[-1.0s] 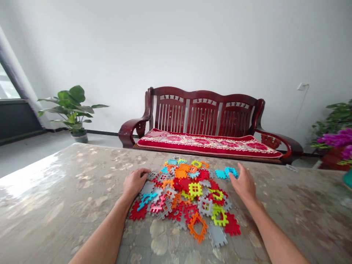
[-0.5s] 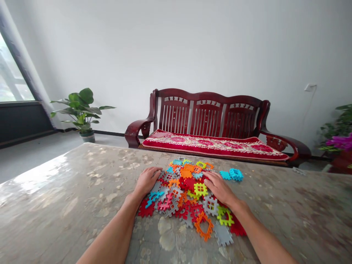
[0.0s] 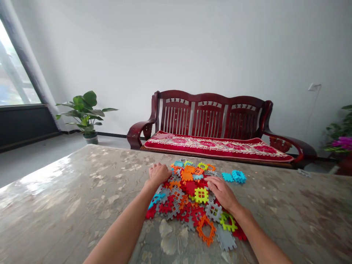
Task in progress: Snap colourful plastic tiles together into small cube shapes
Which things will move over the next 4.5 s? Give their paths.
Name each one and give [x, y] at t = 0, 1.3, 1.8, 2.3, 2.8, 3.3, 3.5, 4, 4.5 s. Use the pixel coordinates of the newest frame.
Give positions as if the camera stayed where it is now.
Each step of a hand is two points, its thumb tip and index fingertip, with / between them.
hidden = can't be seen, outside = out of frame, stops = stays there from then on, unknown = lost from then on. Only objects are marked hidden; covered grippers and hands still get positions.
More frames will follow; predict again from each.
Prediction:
solid blue tile: hidden [185, 175] [187, 180] [187, 180] [191, 184] [191, 183] [209, 173] [228, 175] [228, 176]
left hand: [170, 171]/[167, 173] [187, 176]/[187, 177] [152, 170]/[152, 168] [152, 175]/[153, 174] stops
right hand: [208, 182]/[204, 180] [208, 183]/[204, 181] [202, 184]/[199, 177] [189, 184]/[186, 174] [197, 187]/[188, 174] [191, 188]/[187, 174] [207, 180]/[203, 164] [229, 181]/[223, 165] [230, 180]/[223, 169]

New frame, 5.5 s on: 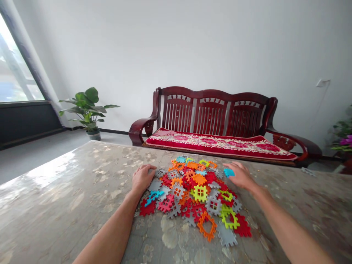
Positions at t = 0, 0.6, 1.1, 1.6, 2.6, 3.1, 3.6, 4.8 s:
blue cut-out tile: [154, 197] [154, 197] [149, 194] [162, 180] [157, 168] [156, 168] [154, 167] [155, 170]
left hand: [152, 171]/[154, 169] [157, 191]/[161, 186] [151, 191]/[157, 189] [163, 171]/[159, 172] [152, 165]/[153, 164] [154, 168]/[155, 163] [150, 167]/[153, 163] [152, 171]/[155, 170]
right hand: [232, 178]/[222, 166] [219, 179]/[216, 175] [220, 181]/[216, 177] [219, 181]/[215, 178] [194, 170]/[192, 164] [185, 178]/[179, 172] [212, 173]/[208, 169] [231, 200]/[223, 187]

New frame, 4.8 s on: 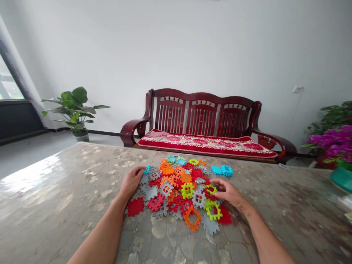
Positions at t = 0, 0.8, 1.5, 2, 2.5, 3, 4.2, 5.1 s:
lime green tile with arched opening: [211, 190] [210, 184] [212, 179] [217, 180] [204, 179] stops
red tile with round hole: hidden hidden hidden hidden hidden [213, 189] [232, 183] [238, 184]
right hand: [216, 194]/[210, 183] [211, 186]/[209, 181] [213, 180]/[213, 179] [222, 177]/[219, 175] [216, 180]/[214, 175] [212, 193]/[211, 191] [232, 187]/[234, 182] [236, 185]/[240, 183]

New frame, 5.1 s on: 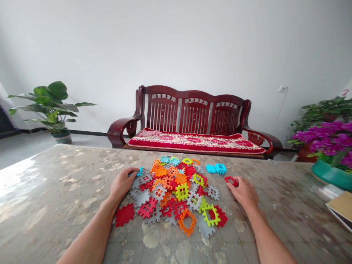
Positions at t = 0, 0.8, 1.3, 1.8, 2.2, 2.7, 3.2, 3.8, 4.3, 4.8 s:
red window tile: hidden hidden hidden hidden hidden [202, 190] [202, 185] [210, 184] [213, 181] [228, 181]
right hand: [230, 182]/[233, 180] [227, 182]/[231, 179] [226, 182]/[231, 178] [231, 179]/[234, 176] [235, 181]/[235, 181] [209, 190]/[201, 185] [206, 182]/[204, 182] [218, 188]/[213, 179] [214, 185]/[215, 175] [232, 182]/[234, 172]

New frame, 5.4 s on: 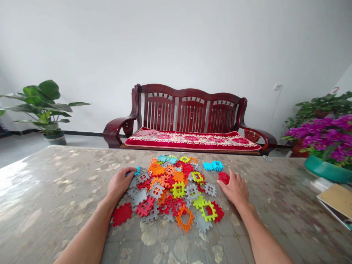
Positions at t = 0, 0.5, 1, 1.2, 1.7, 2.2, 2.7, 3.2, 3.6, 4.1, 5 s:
right hand: [221, 179]/[230, 170] [220, 178]/[230, 170] [227, 179]/[234, 168] [228, 178]/[233, 166] [226, 179]/[231, 169] [226, 179]/[230, 170] [225, 179]/[230, 170] [223, 176]/[225, 169] [205, 183]/[202, 173] [203, 182]/[202, 170] [204, 186]/[202, 172]

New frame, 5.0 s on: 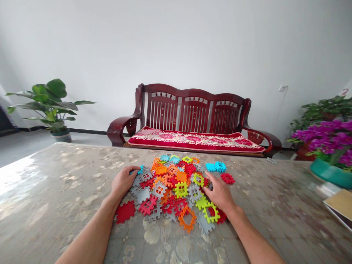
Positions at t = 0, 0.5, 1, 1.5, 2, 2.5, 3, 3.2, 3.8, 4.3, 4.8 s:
red tile: [206, 181] [206, 184] [207, 182] [219, 180] [217, 179] [217, 179] [217, 176] [217, 176] [216, 176] hidden hidden
left hand: [136, 170]/[139, 170] [136, 171]/[139, 169] [136, 171]/[139, 170] [136, 171]/[139, 169] [136, 171]/[139, 170] [136, 171]/[139, 170] [136, 171]/[139, 170] [136, 171]/[139, 169] [137, 171]/[141, 170] [144, 174]/[145, 168] [140, 175]/[143, 165]
right hand: [207, 187]/[204, 172] [210, 184]/[207, 171] [207, 188]/[205, 173] [219, 180]/[220, 174] [216, 186]/[216, 190] [223, 185]/[215, 182] [223, 185]/[213, 179] [223, 185]/[213, 179] [213, 183]/[207, 180] [208, 184]/[203, 179] [207, 185]/[202, 181]

